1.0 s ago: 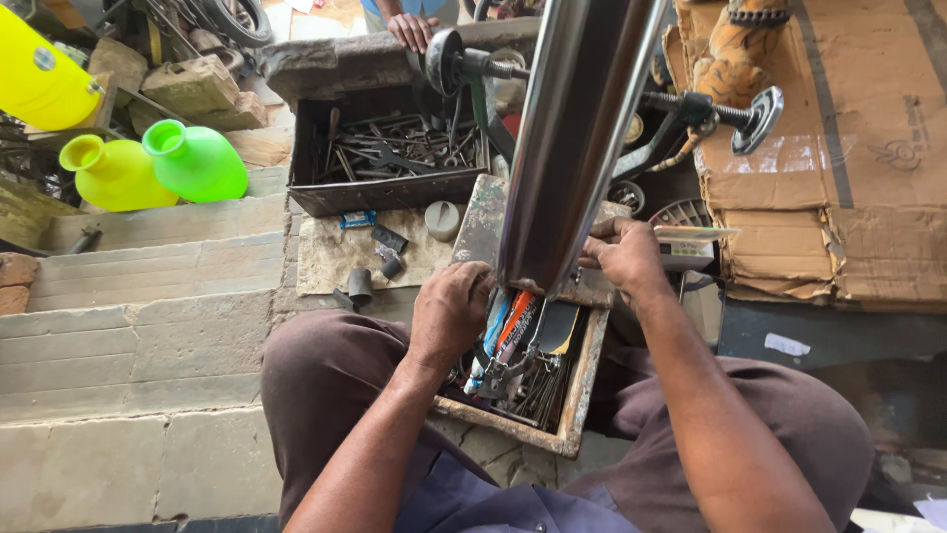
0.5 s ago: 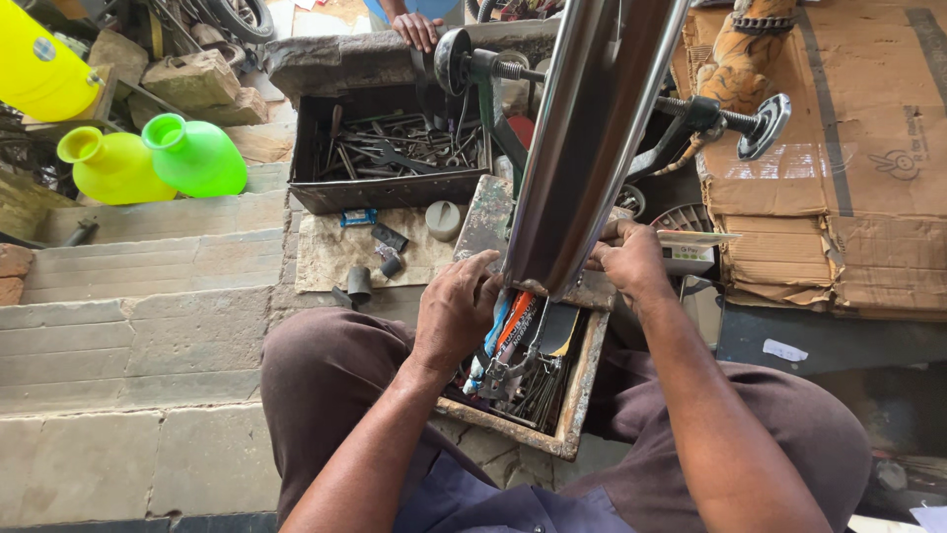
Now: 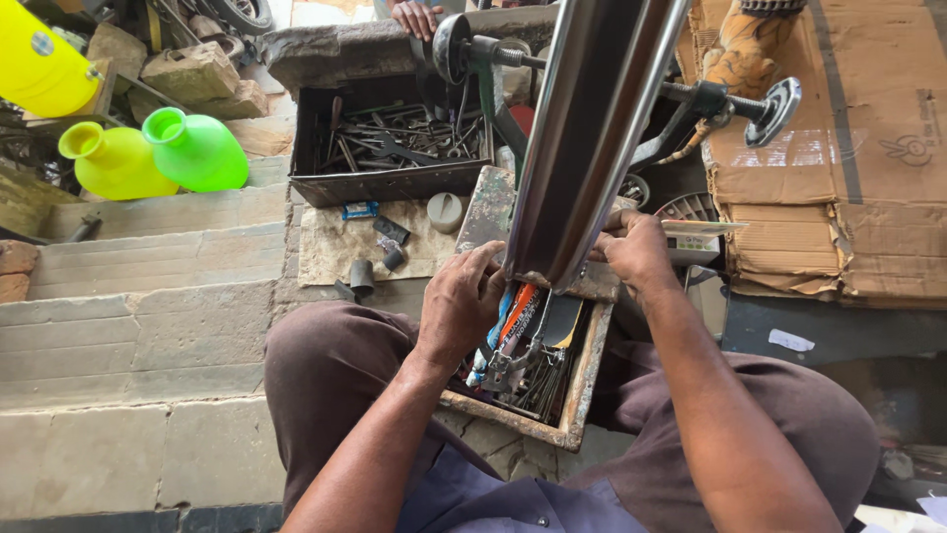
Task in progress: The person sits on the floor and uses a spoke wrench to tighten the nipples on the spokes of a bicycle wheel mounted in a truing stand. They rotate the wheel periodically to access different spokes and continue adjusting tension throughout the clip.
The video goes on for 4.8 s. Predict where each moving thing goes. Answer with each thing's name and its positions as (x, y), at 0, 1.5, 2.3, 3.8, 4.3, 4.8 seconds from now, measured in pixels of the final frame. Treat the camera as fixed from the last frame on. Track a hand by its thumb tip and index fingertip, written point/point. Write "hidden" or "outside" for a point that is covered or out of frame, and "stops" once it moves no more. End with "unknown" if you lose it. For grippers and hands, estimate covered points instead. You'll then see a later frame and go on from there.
chrome spoked wheel rim: (589, 133) (586, 136) (575, 139) (490, 117) (555, 123) (551, 133)
left hand: (503, 274)/(499, 243) (519, 278)/(519, 247) (513, 276)/(509, 254) (497, 244)/(495, 210) (513, 257)/(516, 245) (519, 259)/(520, 234)
right hand: (588, 234)/(589, 228) (589, 235)/(590, 229) (585, 233)/(587, 228) (531, 251)/(531, 239) (547, 247)/(553, 239) (554, 268)/(547, 257)

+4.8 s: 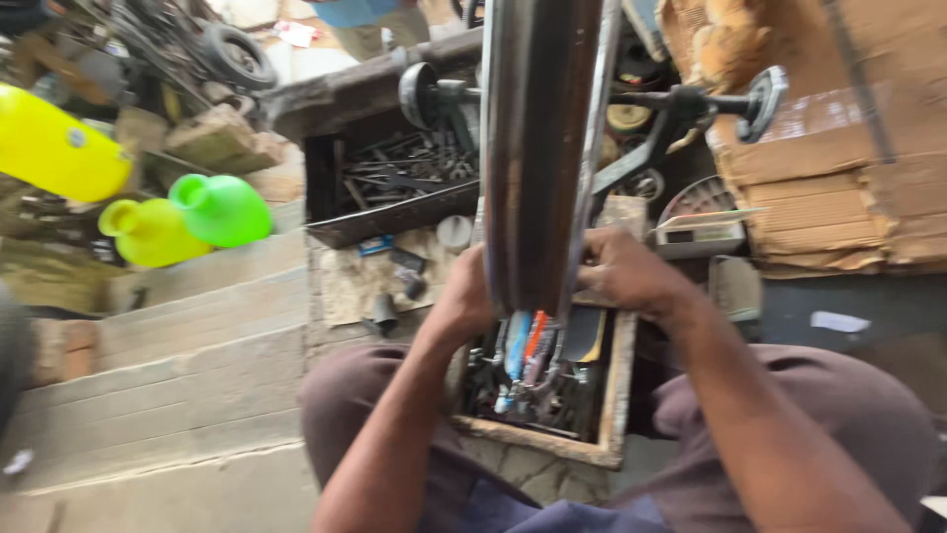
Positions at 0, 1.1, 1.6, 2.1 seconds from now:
chrome spoked wheel rim: (542, 148) (466, 153) (506, 156) (517, 162)
left hand: (528, 280)/(526, 254) (505, 252)/(500, 223) (508, 241)/(516, 217) (517, 254)/(512, 224)

